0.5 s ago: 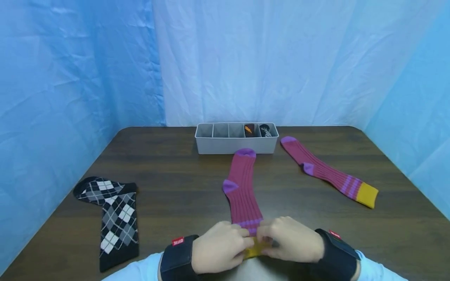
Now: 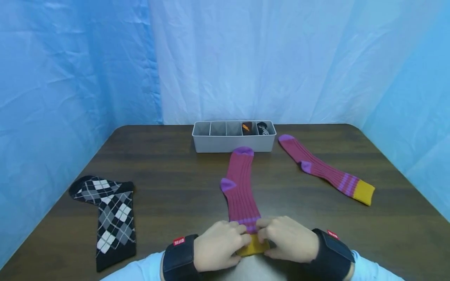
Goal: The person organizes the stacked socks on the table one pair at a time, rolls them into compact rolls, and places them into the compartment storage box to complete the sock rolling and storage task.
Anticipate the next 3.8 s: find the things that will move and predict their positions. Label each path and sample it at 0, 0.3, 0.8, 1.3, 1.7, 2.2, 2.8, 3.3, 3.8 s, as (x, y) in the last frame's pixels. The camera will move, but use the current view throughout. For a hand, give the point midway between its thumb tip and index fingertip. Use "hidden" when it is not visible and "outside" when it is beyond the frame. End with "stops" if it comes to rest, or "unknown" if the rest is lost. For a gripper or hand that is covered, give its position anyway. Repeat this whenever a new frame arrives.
pink socks with yellow cuffs: (241, 198) (242, 198) (241, 201) (241, 200) (241, 200) (240, 204) (240, 203) (240, 210) (240, 209)
left hand: (240, 251) (236, 245) (236, 240) (237, 244) (236, 237) stops
right hand: (261, 249) (257, 246) (255, 241) (256, 247) (257, 241) (255, 238) (258, 245) (259, 247) (253, 238)

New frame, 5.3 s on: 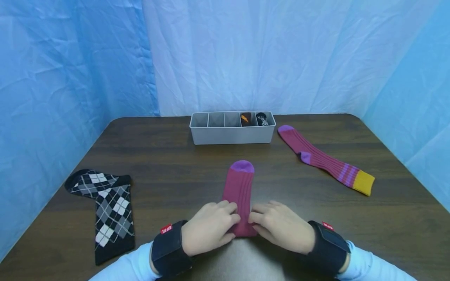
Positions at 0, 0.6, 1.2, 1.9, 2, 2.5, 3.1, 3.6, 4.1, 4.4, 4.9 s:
pink socks with yellow cuffs: (240, 203) (236, 205) (243, 208) (245, 207) (243, 209) (244, 218) (247, 219) (246, 219) (244, 232) (247, 229) (249, 227)
left hand: (234, 227) (235, 228) (239, 232) (235, 231) (236, 234) (239, 238) (243, 231) (239, 226) (239, 233) (240, 226) (241, 228)
right hand: (249, 225) (248, 234) (249, 228) (252, 232) (252, 236) (254, 239) (249, 222) (250, 226) (250, 235) (249, 229) (248, 221)

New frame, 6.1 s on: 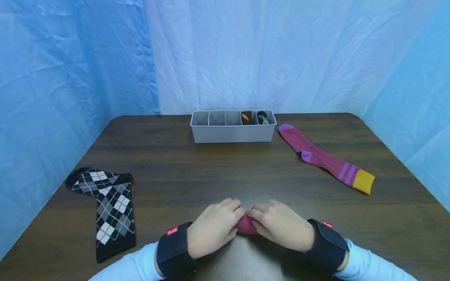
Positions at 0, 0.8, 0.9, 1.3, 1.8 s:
pink socks with yellow cuffs: (245, 225) (228, 217) (227, 218) (229, 212) (234, 156)
left hand: (240, 220) (235, 214) (234, 213) (233, 202) (223, 157)
right hand: (248, 219) (239, 213) (239, 211) (240, 207) (238, 166)

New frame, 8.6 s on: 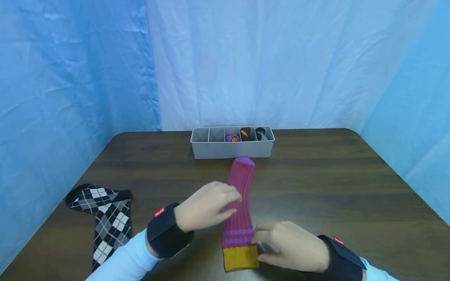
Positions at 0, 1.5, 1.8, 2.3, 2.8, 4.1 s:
left hand: (239, 207) (229, 258) (230, 254) (228, 257) (224, 253) (229, 256)
right hand: (252, 251) (254, 264) (253, 261) (252, 257) (254, 257) (250, 260)

